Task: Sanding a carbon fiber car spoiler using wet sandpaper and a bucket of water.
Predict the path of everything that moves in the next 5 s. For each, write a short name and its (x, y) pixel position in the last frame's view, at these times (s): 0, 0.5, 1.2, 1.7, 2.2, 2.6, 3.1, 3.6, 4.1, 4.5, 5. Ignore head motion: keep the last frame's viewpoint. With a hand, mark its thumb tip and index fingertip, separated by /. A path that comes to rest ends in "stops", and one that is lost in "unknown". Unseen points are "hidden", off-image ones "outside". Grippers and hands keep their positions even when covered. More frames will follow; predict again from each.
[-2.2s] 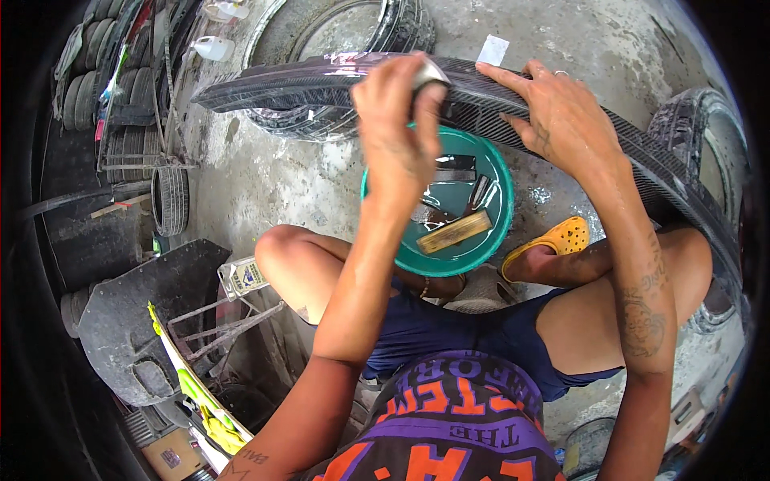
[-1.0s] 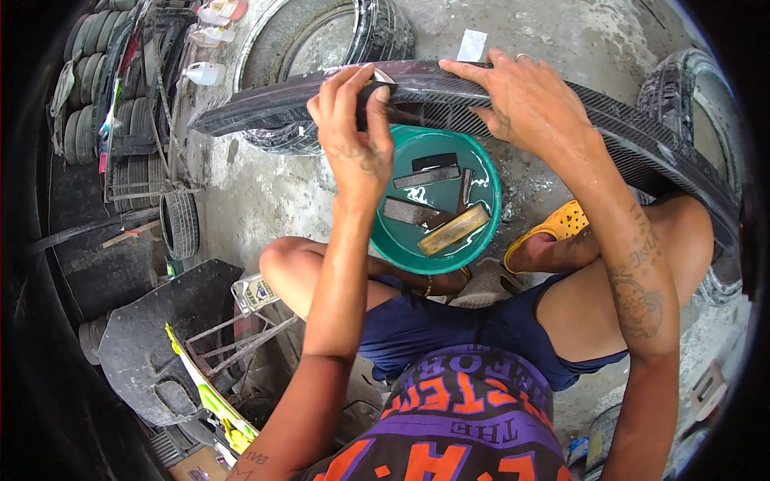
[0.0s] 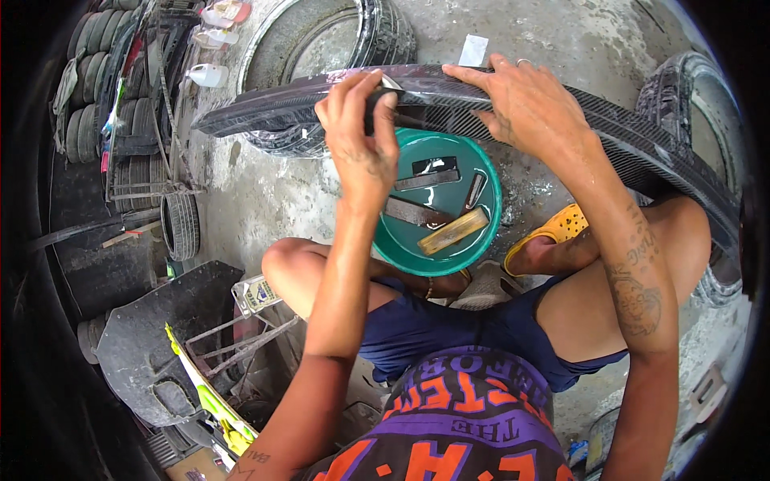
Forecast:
carbon fiber spoiler: (493, 105) (496, 106) (493, 103) (490, 107) (497, 107) (482, 100) (483, 99) (477, 101) (473, 100) (474, 102) (482, 105)
black sanding block wrapped in sandpaper: (383, 94) (381, 94) (403, 123) (399, 79) (399, 80) (414, 129) (430, 106) (415, 144) (404, 136) (418, 88) (431, 110)
left hand: (400, 104)/(392, 83) (399, 102)/(392, 81) (412, 127)/(401, 99) (420, 83)/(392, 66) (419, 86)/(398, 66) (429, 125)/(405, 102) (424, 88)/(403, 73) (426, 143)/(393, 104) (423, 139)/(389, 101) (414, 78)/(397, 66) (425, 94)/(408, 76)

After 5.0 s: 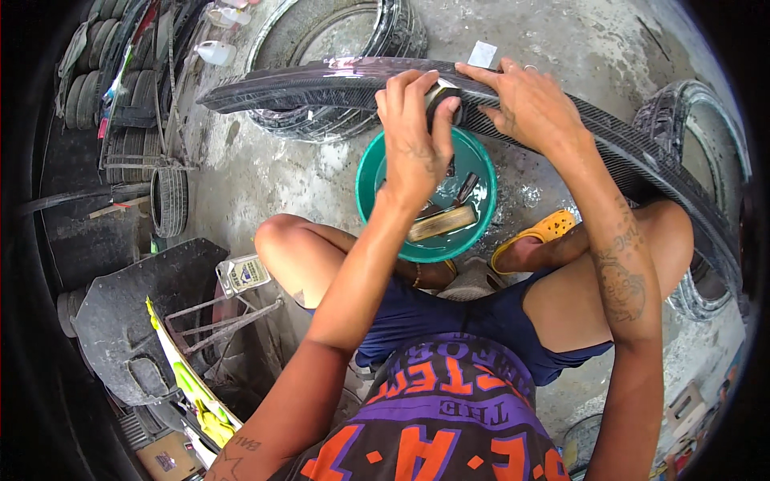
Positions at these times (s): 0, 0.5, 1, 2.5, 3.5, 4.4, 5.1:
carbon fiber spoiler: (487, 103) (487, 104) (485, 104) (463, 98) (412, 82) (425, 63) (462, 68)
black sanding block wrapped in sandpaper: (443, 100) (438, 88) (422, 70) (397, 153) (258, 66) (280, 53) (289, 45)
left hand: (439, 85)/(425, 66) (435, 77)/(421, 61) (437, 72)/(421, 59) (414, 148)/(397, 135) (279, 57)/(267, 53) (289, 49)/(278, 48) (296, 41)/(284, 39)
right hand: (492, 106)/(462, 63) (492, 103)/(461, 59) (491, 103)/(460, 60) (497, 105)/(465, 59) (510, 101)/(480, 58) (504, 63)/(502, 51) (538, 74)/(544, 72)

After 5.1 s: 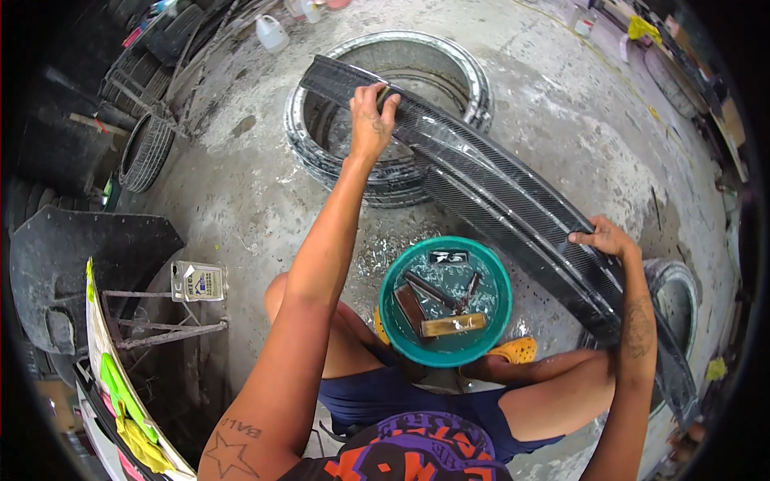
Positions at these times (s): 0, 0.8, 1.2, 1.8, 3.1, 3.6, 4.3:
carbon fiber spoiler: (511, 202) (536, 241) (516, 237) (509, 233) (537, 258) (576, 294) (588, 225)
black sanding block wrapped in sandpaper: (385, 96) (510, 176) (475, 158) (420, 105) (523, 175) (522, 177) (500, 103)
left hand: (395, 98)/(383, 85) (499, 168)/(497, 154) (465, 148)/(464, 135) (434, 115)/(430, 108) (539, 193)/(530, 188) (529, 182)/(525, 167) (508, 110)/(501, 86)
right hand: (571, 239)/(572, 234) (580, 275)/(583, 255) (575, 284)/(579, 258) (574, 288)/(579, 255) (564, 274)/(565, 251) (602, 312)/(604, 300) (663, 294)/(672, 266)

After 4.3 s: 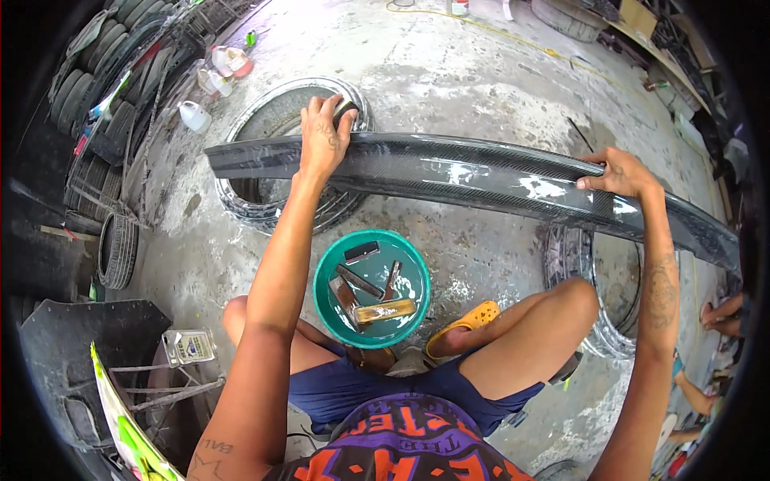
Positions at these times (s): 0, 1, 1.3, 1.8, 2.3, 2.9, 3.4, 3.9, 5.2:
carbon fiber spoiler: (469, 172) (425, 190) (429, 195) (428, 197) (436, 200) (450, 210) (439, 203) (449, 203) (433, 212)
black sanding block wrapped in sandpaper: (343, 112) (348, 140) (399, 162) (373, 167) (403, 177) (442, 206) (380, 166) (440, 176) (398, 201)
left hand: (350, 114)/(339, 99) (363, 143)/(348, 131) (410, 168)/(400, 151) (398, 180)/(385, 163) (416, 185)/(409, 172) (427, 199)/(421, 183) (402, 177)/(391, 161) (437, 184)/(434, 165) (394, 203)/(389, 194)
right hand: (578, 193)/(584, 166) (454, 201)/(448, 173) (455, 202)/(444, 170) (457, 211)/(447, 175) (471, 215)/(476, 185) (471, 221)/(476, 187) (471, 215)/(476, 184) (471, 205)/(474, 183) (467, 237)/(465, 193)

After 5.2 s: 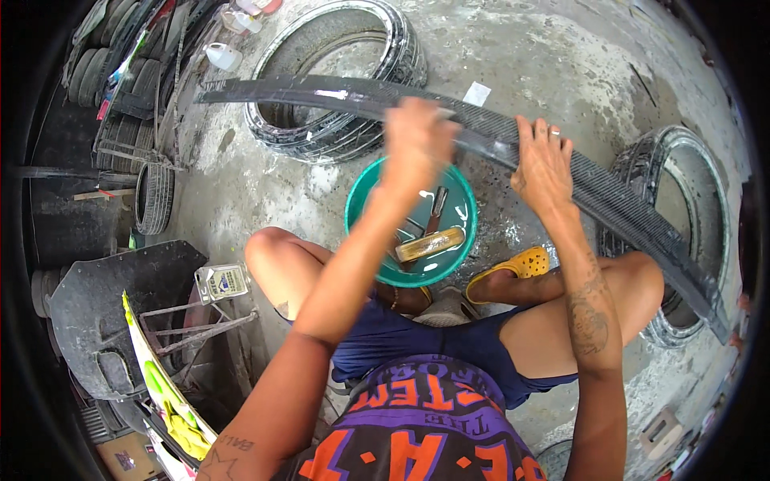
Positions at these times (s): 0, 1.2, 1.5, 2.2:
carbon fiber spoiler: (484, 135) (444, 121) (428, 116) (419, 114)
black sanding block wrapped in sandpaper: (443, 118) (364, 110) (330, 109) (293, 107)
left hand: (438, 120)/(431, 110) (389, 118)/(373, 108) (360, 113)/(344, 103) (314, 107)/(303, 102)
right hand: (522, 168)/(521, 117) (512, 168)/(505, 117) (518, 170)/(509, 117) (528, 176)/(519, 123)

